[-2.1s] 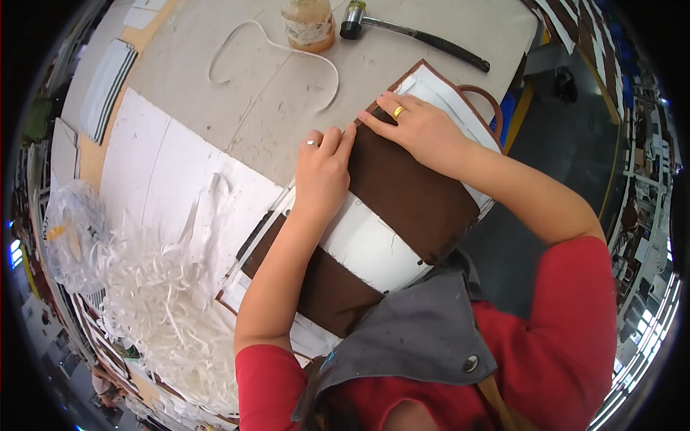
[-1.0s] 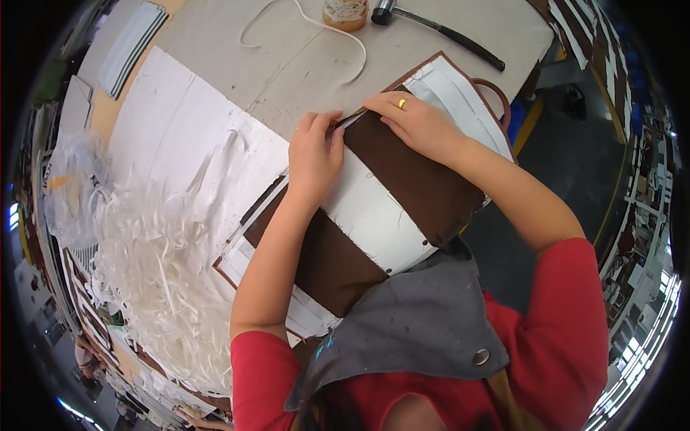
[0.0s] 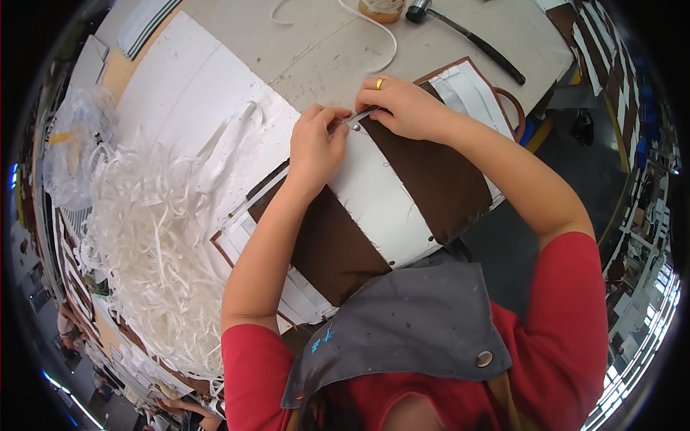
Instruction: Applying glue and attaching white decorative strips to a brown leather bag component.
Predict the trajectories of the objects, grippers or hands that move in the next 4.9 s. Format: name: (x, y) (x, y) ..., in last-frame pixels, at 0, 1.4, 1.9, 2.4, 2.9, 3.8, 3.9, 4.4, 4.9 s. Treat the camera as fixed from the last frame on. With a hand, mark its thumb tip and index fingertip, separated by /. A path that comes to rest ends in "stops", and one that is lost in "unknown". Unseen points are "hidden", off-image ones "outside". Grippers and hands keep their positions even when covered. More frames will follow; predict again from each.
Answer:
brown and white leather bag panel: (379, 198) (377, 198) (379, 199) (378, 197) (444, 146) (446, 151) (446, 150) (448, 160) (452, 162)
left hand: (344, 128)/(344, 118) (344, 139)/(357, 125) (334, 142)/(362, 120) (332, 134)/(350, 118) (386, 98)/(382, 85) (396, 103)/(417, 86) (396, 103)/(416, 86) (385, 108)/(397, 100) (366, 115)/(361, 107)
right hand: (373, 114)/(364, 110) (385, 132)/(373, 128) (387, 127)/(372, 118) (481, 89)/(489, 85) (472, 67)/(467, 50) (462, 90)/(453, 78) (457, 90)/(448, 77) (430, 105)/(412, 90) (402, 105)/(385, 94)

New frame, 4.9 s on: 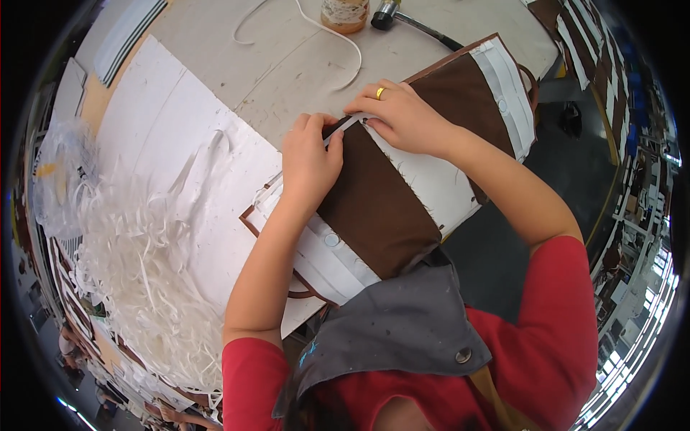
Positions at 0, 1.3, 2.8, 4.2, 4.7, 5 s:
brown and white leather bag panel: (427, 175) (430, 173) (415, 160) stops
left hand: (336, 132)/(330, 124) (323, 141)/(330, 124) (296, 168)/(300, 155) (283, 185)/(295, 171) (272, 186)/(272, 173) (266, 192)/(265, 185)
right hand: (372, 119)/(353, 108) (366, 130)/(354, 118) (336, 158)/(318, 146) (330, 163)/(303, 161) (305, 172)/(286, 166) (292, 178)/(275, 176)

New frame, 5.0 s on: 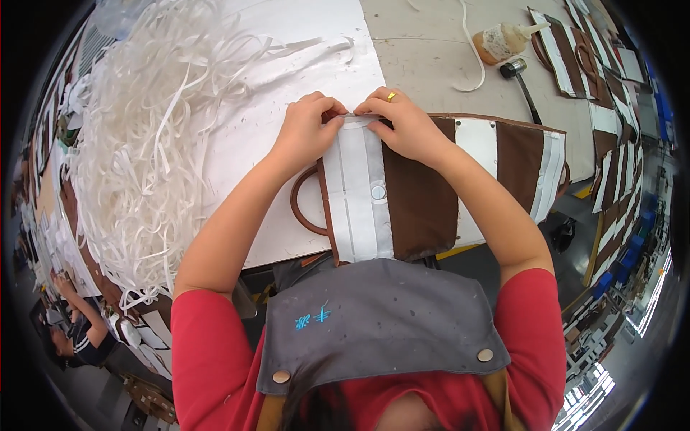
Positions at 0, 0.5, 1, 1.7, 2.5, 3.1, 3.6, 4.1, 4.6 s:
left hand: (339, 120)/(340, 114) (335, 124)/(350, 120) (326, 142)/(348, 127) (338, 164)/(344, 141) (336, 162)/(338, 144) (335, 165)/(335, 143) (335, 159)/(331, 129) (337, 161)/(331, 135) (348, 161)/(351, 128)
right hand: (372, 124)/(360, 112) (382, 129)/(369, 118) (439, 120)/(426, 108) (365, 128)/(348, 117) (349, 124)/(340, 116) (352, 132)/(339, 126) (365, 132)/(346, 126) (370, 124)/(363, 119) (368, 124)/(362, 118)

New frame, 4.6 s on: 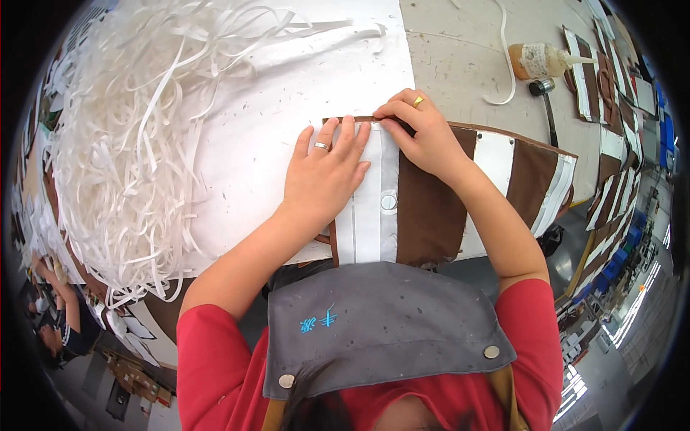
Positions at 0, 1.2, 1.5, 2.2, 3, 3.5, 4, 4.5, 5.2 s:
brown and white leather bag panel: (489, 191) (489, 194) (488, 198) (485, 192) (471, 194) (462, 194) (461, 195) (450, 193) (437, 186)
black-handled mallet: (550, 114) (550, 114) (553, 123) (488, 118) (508, 141) (520, 157) (517, 170) (548, 182) (573, 148)
left hand: (359, 161)/(367, 126) (363, 156)/(363, 119) (350, 156)/(353, 122) (368, 170)/(372, 140) (363, 156)/(361, 130) (409, 153)/(417, 133) (434, 158)/(449, 134) (416, 155)/(433, 135) (397, 119)/(398, 103)
right hand: (386, 124)/(381, 116) (400, 143)/(386, 128) (546, 109)/(552, 101) (495, 126)/(495, 97) (504, 151)/(510, 117) (481, 161)/(499, 125) (520, 176)/(536, 147) (536, 190)/(551, 164) (566, 150)/(576, 139)

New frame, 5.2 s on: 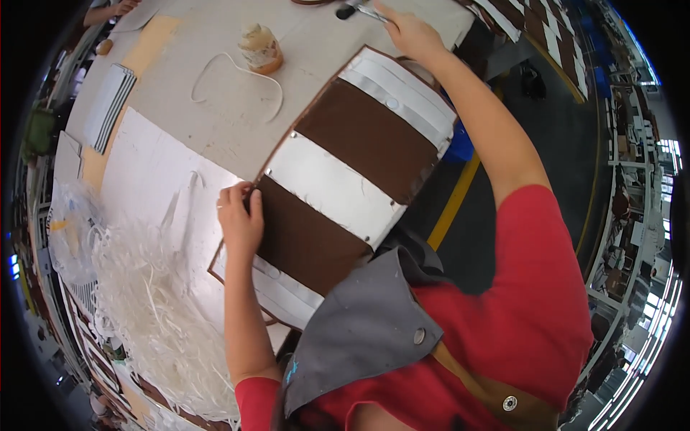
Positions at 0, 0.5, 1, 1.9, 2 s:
brown and white leather bag panel: (334, 187) (328, 180) (352, 212) (327, 199) (329, 194)
black-handled mallet: (386, 20) (355, 16) stops
left hand: (255, 193)/(247, 185) (240, 216)/(237, 221) (437, 196)/(432, 186) (246, 235)/(232, 225) (234, 219)/(228, 214)
right hand: (384, 30)/(378, 13) (411, 45)/(411, 39) unknown

